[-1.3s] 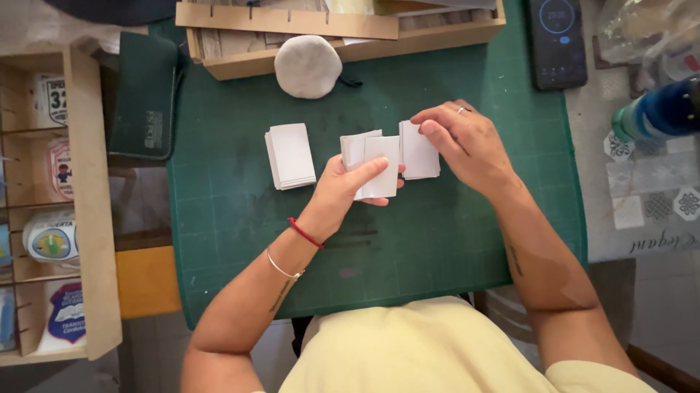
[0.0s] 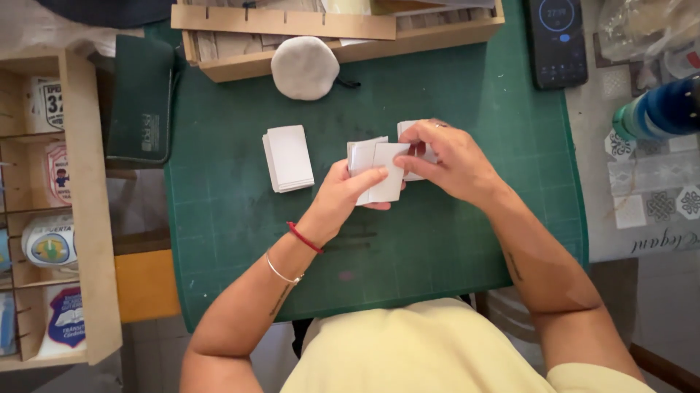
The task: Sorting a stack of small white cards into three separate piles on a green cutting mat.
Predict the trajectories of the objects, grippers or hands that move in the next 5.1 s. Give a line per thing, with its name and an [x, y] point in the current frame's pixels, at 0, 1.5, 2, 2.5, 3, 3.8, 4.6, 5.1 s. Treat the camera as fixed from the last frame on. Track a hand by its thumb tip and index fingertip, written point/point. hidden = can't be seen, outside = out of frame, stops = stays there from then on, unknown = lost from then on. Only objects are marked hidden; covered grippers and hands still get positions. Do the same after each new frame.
stack of white cards: [369, 169] [354, 154] [355, 151] [358, 149] [363, 152] [363, 154] [367, 154] [369, 157]
white card: [389, 171] [413, 156] [413, 156] [413, 156] [413, 156] hidden hidden hidden
white card: hidden hidden hidden hidden hidden [428, 139] [408, 148] [408, 148]
left hand: [392, 169]/[395, 163] [369, 153]/[373, 132] [368, 152]/[366, 130] [369, 152]/[369, 131] [369, 150]/[376, 138] [373, 151]/[377, 138] [369, 152]/[380, 138] [382, 157]/[381, 145]
right hand: [400, 164]/[406, 146] [410, 188]/[397, 116] [413, 189]/[397, 130] [403, 191]/[395, 126] [401, 193]/[398, 123] [424, 131]/[430, 117] [410, 185]/[401, 122] [409, 158]/[403, 114]

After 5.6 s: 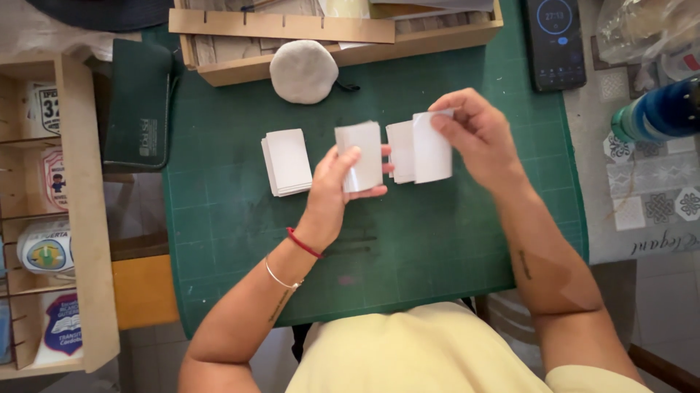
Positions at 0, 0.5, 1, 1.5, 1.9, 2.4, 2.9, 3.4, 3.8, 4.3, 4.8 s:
white card: [432, 146] [413, 154] [407, 144] hidden hidden hidden hidden hidden hidden hidden hidden
white card: hidden hidden [383, 170] [408, 152] [413, 152] [411, 154] [411, 154] hidden hidden hidden hidden
left hand: [361, 149]/[370, 140] [366, 152]/[372, 145] [380, 164]/[375, 149] [372, 157]/[370, 146] [364, 149]/[362, 138] [366, 150]/[367, 138] [373, 158]/[372, 144] [374, 158]/[371, 145] [370, 157]/[375, 141] [372, 156]/[375, 142] [381, 160]/[379, 146]
right hand: [424, 125]/[427, 109] [418, 130]/[420, 120] [393, 160]/[402, 146] [418, 133]/[410, 125] [422, 135]/[426, 120] [418, 189]/[408, 117] [404, 192]/[396, 119] [418, 142]/[417, 116] [419, 141]/[417, 119] [400, 189]/[395, 130] [397, 190]/[391, 126]

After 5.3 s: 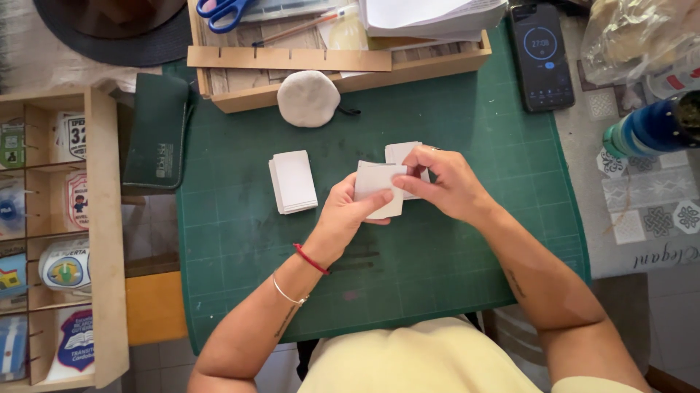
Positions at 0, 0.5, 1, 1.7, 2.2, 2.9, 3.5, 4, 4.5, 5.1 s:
stack of white cards: [376, 190] [376, 190] [358, 178] [361, 179] [362, 178] [358, 175] [363, 176] [366, 179] [375, 185] [356, 173]
white card: [384, 191] [391, 192] [412, 173] [402, 175] [402, 175] [402, 175] [402, 175] [402, 175] [402, 175] hidden
white card: hidden hidden hidden hidden hidden hidden hidden hidden [384, 185] [406, 170]
left hand: [394, 193]/[385, 176] [397, 193]/[385, 175] [365, 169]/[368, 165] [368, 170]/[372, 166] [366, 169]/[371, 162] [363, 167]/[361, 152] [367, 169]/[371, 155] [370, 172]/[377, 161] [389, 186]/[383, 168] [359, 166]/[361, 151]
right hand: [395, 184]/[407, 179] [394, 183]/[401, 176] [419, 159]/[416, 150] [406, 208]/[399, 150] [404, 206]/[393, 155] [408, 205]/[398, 145] [406, 205]/[398, 150] [405, 190]/[397, 143] [390, 188]/[400, 164] [414, 164]/[406, 140]

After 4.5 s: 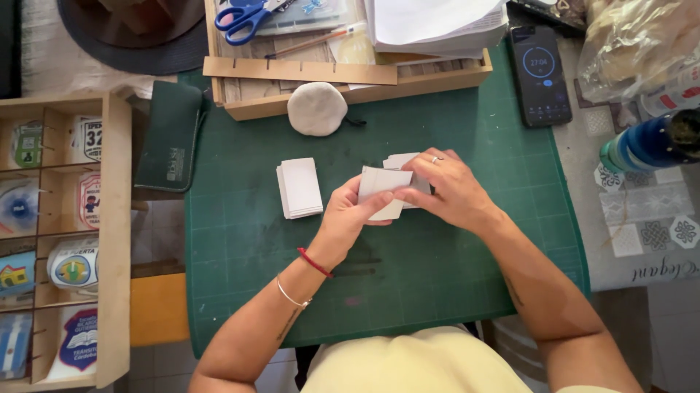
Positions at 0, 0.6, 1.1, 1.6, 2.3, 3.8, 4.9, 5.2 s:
stack of white cards: [378, 193] [360, 181] [364, 183] [370, 186] [373, 192] [368, 184] [373, 191] [367, 183]
white card: [387, 193] [409, 179] [407, 183] [407, 183] hidden hidden hidden hidden
left hand: [393, 194]/[387, 177] [364, 174]/[365, 160] [368, 176]/[371, 162] [372, 181]/[378, 166] [387, 192]/[381, 173] [372, 181]/[375, 164] [384, 188]/[381, 174] [369, 179]/[370, 163]
right hand: [394, 196]/[404, 173] [416, 174]/[410, 150] [399, 210]/[398, 160] [400, 209]/[399, 155] [410, 183]/[417, 173] [407, 214]/[398, 156] [416, 171]/[416, 162] [415, 169]/[409, 160]

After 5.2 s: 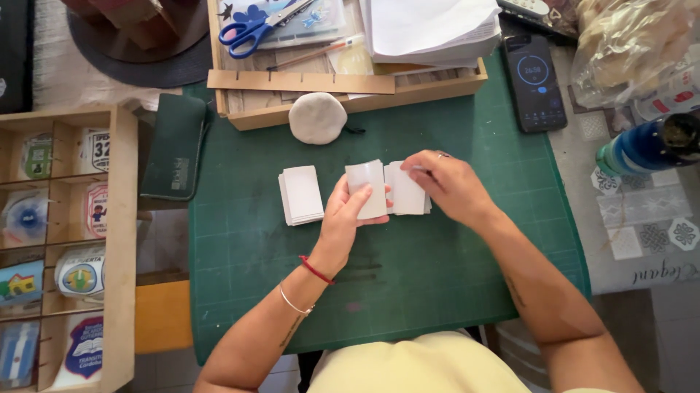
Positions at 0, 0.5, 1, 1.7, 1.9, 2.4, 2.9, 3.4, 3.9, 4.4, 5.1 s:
stack of white cards: [366, 190] [369, 191] [372, 192] [380, 203] [370, 196] [369, 192] [369, 191] [373, 192] [379, 200] [367, 193] [366, 192]
white card: hidden hidden hidden [393, 204] [403, 192] [409, 192] [409, 189] [409, 189] [409, 189] hidden hidden
white card: hidden hidden hidden hidden hidden hidden hidden hidden [389, 200] [413, 189] [408, 188]
left hand: [368, 186]/[369, 171] [371, 188]/[374, 172] [374, 188]/[379, 173] [398, 204]/[389, 189] [385, 196]/[380, 180] [375, 191]/[375, 174] [369, 188]/[374, 171] [377, 190]/[381, 174] [391, 203]/[387, 188] [380, 192]/[375, 178] [375, 189]/[374, 175]
right hand: [413, 175]/[407, 167] [399, 225]/[394, 172] [403, 215]/[391, 167] [396, 201]/[411, 195] [408, 184]/[408, 179] [408, 179]/[408, 166] [400, 222]/[394, 171] [403, 223]/[396, 165] [403, 197]/[402, 181] [413, 175]/[409, 161] [399, 224]/[393, 168]

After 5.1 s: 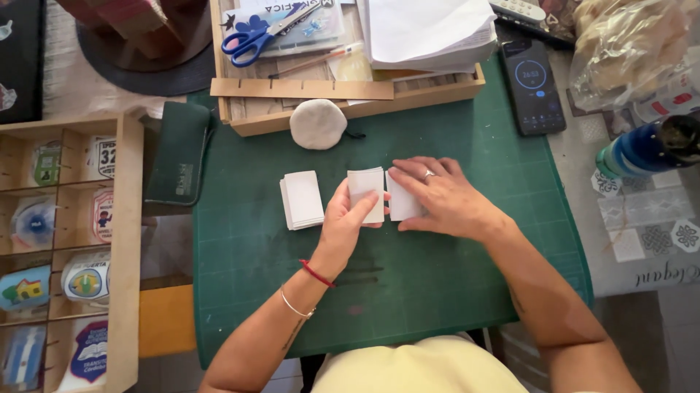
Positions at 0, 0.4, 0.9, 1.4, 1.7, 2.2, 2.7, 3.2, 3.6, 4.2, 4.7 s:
stack of white cards: [366, 195] [369, 194] [382, 207] [366, 196] [372, 200] [372, 199] [382, 205] [367, 199] [377, 202] stops
white card: hidden hidden [390, 208] [413, 198] [411, 203] [412, 197] [412, 197] hidden hidden hidden hidden
white card: hidden hidden hidden hidden hidden hidden [388, 205] [414, 195] [413, 197] [404, 178] hidden
white card: hidden hidden hidden hidden hidden hidden hidden hidden hidden [397, 206] [411, 195]
left hand: [374, 193]/[374, 179] [372, 192]/[376, 176] [393, 209]/[388, 192] [375, 195]/[373, 180] [377, 198]/[380, 180] [376, 198]/[379, 179] [389, 206]/[390, 194] [375, 196]/[378, 183] [381, 198]/[388, 189] [393, 207]/[386, 194] [379, 197]/[387, 188]
right hand: [399, 228]/[392, 172] [402, 227]/[397, 169] [401, 201]/[407, 188] [410, 179]/[409, 168] [404, 185]/[404, 170] [404, 223]/[398, 177] [401, 207]/[403, 184] [415, 182]/[411, 171] [411, 183]/[412, 168] [399, 199]/[405, 188] [410, 183]/[411, 169]

